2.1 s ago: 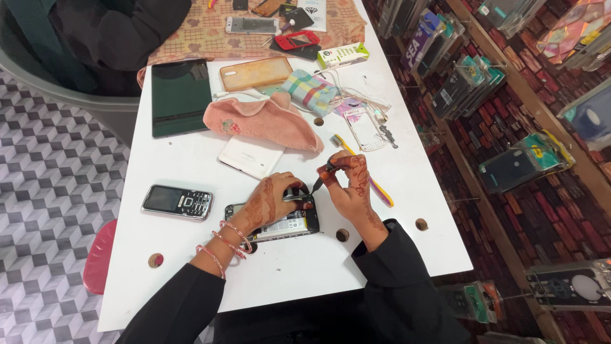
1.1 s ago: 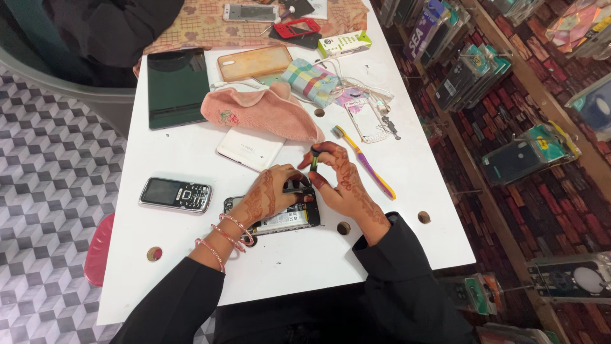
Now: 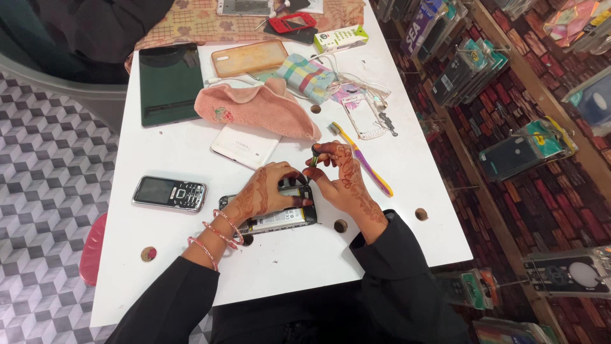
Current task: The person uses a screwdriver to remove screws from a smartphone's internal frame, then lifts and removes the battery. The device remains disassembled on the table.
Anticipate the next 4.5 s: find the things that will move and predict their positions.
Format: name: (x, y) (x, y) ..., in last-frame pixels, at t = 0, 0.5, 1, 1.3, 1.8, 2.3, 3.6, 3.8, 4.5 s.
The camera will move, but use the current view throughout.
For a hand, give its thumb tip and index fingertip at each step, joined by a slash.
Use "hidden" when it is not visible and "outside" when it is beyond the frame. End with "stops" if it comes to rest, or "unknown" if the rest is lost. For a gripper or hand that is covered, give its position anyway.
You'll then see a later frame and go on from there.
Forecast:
green and black precision screwdriver: (314, 162) (315, 163) (314, 161) (320, 163) (314, 162) (303, 163) (333, 152) (340, 151) (339, 152)
opened black smartphone body: (268, 209) (272, 209) (272, 210) (273, 209) (267, 209) (268, 209) (270, 211) (273, 209) (284, 198)
white phone battery with yellow edges: (279, 215) (285, 205) (286, 206) (287, 205) (278, 215) (279, 216) (281, 216) (283, 214) (292, 191)
phone circuit board with silver shields: hidden (242, 224) (242, 224) (244, 224) hidden hidden hidden hidden (275, 226)
left hand: (307, 206)/(299, 181) (292, 228)/(303, 182) (295, 227)/(303, 183) (297, 228)/(304, 176) (310, 214)/(299, 173) (311, 215)/(293, 151) (313, 207)/(299, 179) (313, 199)/(298, 179) (295, 158)/(290, 155)
right hand: (307, 171)/(318, 149) (316, 169)/(316, 148) (312, 170)/(318, 149) (307, 176)/(330, 149) (308, 169)/(319, 148) (292, 177)/(298, 142) (327, 147)/(349, 129) (335, 147)/(352, 134) (327, 142)/(349, 135)

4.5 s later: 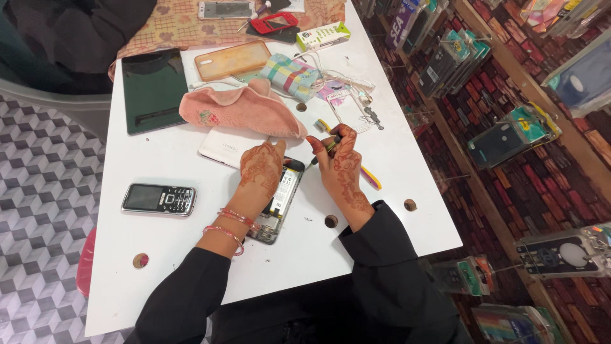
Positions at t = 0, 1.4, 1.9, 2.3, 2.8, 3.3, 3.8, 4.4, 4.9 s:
green and black precision screwdriver: (325, 150) (322, 142) (325, 143) (325, 141) (306, 136) (308, 136) stops
opened black smartphone body: (274, 199) (280, 219) (278, 191) (277, 187) stops
white phone battery with yellow edges: (282, 191) (264, 228) hidden hidden hidden hidden (252, 189) stops
phone circuit board with silver shields: (266, 226) (312, 212) (307, 180) (306, 177) (298, 176) (300, 175) stops
left hand: (283, 158)/(278, 155) (294, 243)/(290, 195) (301, 212)/(288, 171) (304, 206)/(280, 173) (300, 203)/(283, 184) (298, 198)/(285, 174) (304, 195)/(289, 174) (296, 191)/(293, 181) (303, 198)/(291, 181)
right hand: (312, 140)/(334, 133) (320, 141)/(334, 126) (322, 140)/(324, 136) (322, 136)/(345, 119) (298, 148)/(320, 113) (299, 148)/(321, 111) (302, 148)/(328, 117) stops

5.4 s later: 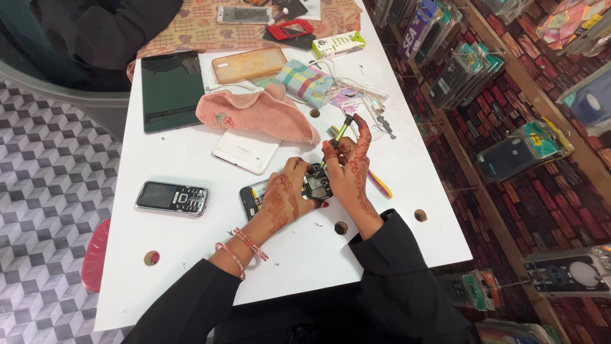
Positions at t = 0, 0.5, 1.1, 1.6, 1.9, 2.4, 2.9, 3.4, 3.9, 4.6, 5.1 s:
right hand: (326, 144)/(357, 116) (329, 143)/(360, 116) (330, 142)/(361, 115) (328, 144)/(356, 119) (334, 143)/(364, 123) (333, 144)/(362, 125) (334, 145)/(360, 130) (336, 140)/(363, 129) (340, 137)/(362, 119) (337, 141)/(356, 126) (344, 135)/(370, 119)

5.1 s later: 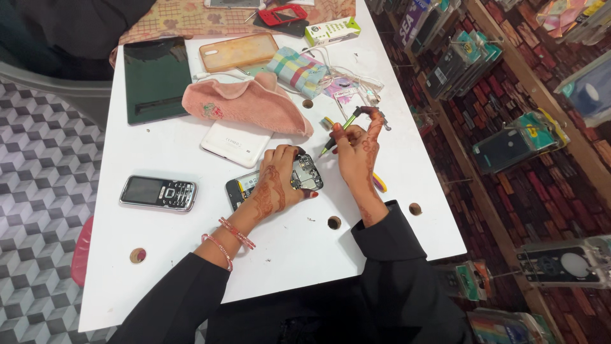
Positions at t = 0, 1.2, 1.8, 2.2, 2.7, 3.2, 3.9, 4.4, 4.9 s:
green and black precision screwdriver: (339, 135) (331, 140) (325, 146) (353, 128) (342, 137) (312, 153) (304, 161) (317, 159) (309, 164)
white phone battery with yellow edges: (250, 186) (251, 185) (270, 193) (270, 193) (270, 193) (270, 186) (269, 177) stops
phone circuit board with silver shields: (305, 173) (305, 167) (296, 148) (334, 134) (334, 142) (335, 144) stops
black ribbon cable with white label: hidden hidden (270, 187) (270, 187) (270, 187) (268, 181) (264, 172) (266, 180) (265, 180)
left hand: (315, 197)/(297, 152) (316, 196)/(300, 151) (310, 166)/(284, 129) (304, 179)/(284, 137) (284, 179)/(281, 155) (295, 186)/(291, 175) (287, 154)/(280, 149) (286, 153)/(274, 152) (281, 152)/(272, 142)
right hand: (337, 127)/(365, 110) (331, 132)/(348, 118) (326, 133)/(326, 115) (341, 123)/(351, 113) (324, 137)/(340, 126) (305, 162)/(304, 149) (286, 180)/(300, 137) (296, 163)/(303, 146) (306, 170)/(292, 147)

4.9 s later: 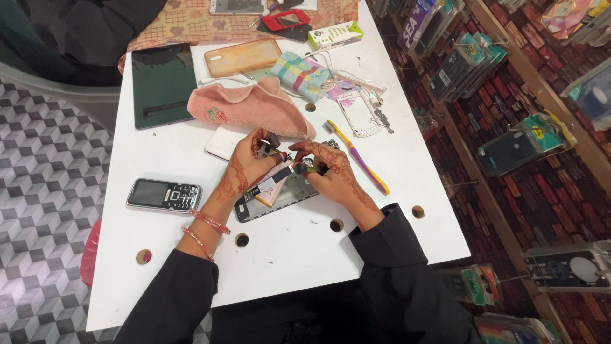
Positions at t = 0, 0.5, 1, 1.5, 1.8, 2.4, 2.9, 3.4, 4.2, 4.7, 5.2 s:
green and black precision screwdriver: (310, 169) (313, 165) (313, 161) (313, 163) (316, 159) (311, 155) (360, 130) (351, 134) stops
white phone battery with yellow edges: (273, 185) (273, 187) (272, 187) (274, 190) (276, 190) (286, 176) (328, 142) (319, 150) (318, 153) stops
black ribbon cable with white label: (267, 184) (267, 186) (268, 186) (272, 186) (274, 186) (270, 189) (283, 178) (281, 179) (284, 178) (286, 173) (283, 163)
left hand: (284, 157)/(274, 147) (290, 161)/(275, 147) (290, 163)/(274, 148) (294, 167)/(280, 148) (296, 166)/(280, 147) (286, 149)/(276, 149) (300, 190)/(297, 168) (292, 159)/(292, 166) (294, 190)/(288, 177) (298, 178)/(292, 172) (295, 162)/(289, 160)
right hand: (307, 175)/(293, 152) (304, 170)/(301, 159) (301, 167)/(302, 151) (305, 168)/(313, 159) (306, 165)/(315, 155) (299, 163)/(301, 155) (349, 126)/(347, 129) (340, 138)/(343, 129) (341, 141)/(343, 131) (342, 141)/(343, 132) (344, 143)/(344, 137)

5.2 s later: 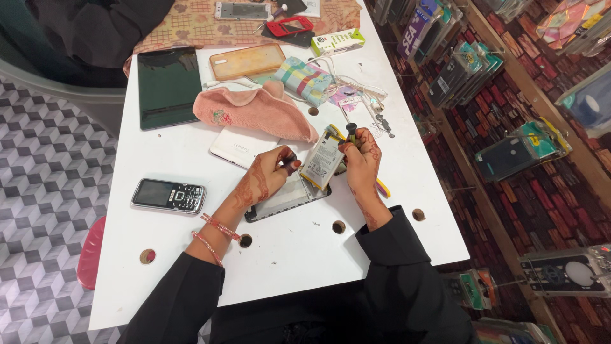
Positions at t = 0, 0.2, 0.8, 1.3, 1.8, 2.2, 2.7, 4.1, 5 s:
green and black precision screwdriver: (352, 136) (353, 136) (353, 138) (346, 138) (344, 142) (325, 161) (322, 160) (325, 162) (314, 178)
white phone battery with yellow edges: (324, 157) (323, 156) (321, 148) (316, 148) (316, 149) (297, 160) (296, 160) (296, 161) (277, 182)
black ribbon cable with white label: (285, 164) (286, 166) (271, 158) (250, 182) (246, 175) (258, 176) (269, 182) (218, 194) (218, 194)
left hand: (297, 163)/(292, 161) (298, 163)/(290, 163) (291, 160)/(274, 162) (250, 156)/(240, 161) (255, 143)/(252, 162) (269, 194)/(270, 177) (265, 177)/(259, 177) (244, 196)/(247, 176) (243, 195)/(245, 176)
right hand: (346, 144)/(347, 139) (346, 145)/(347, 141) (342, 139)/(348, 139) (336, 139)/(342, 139) (330, 141)/(342, 145) (306, 164)/(327, 161) (307, 163)/(325, 162) (307, 164)/(321, 164) (300, 197)/(313, 182)

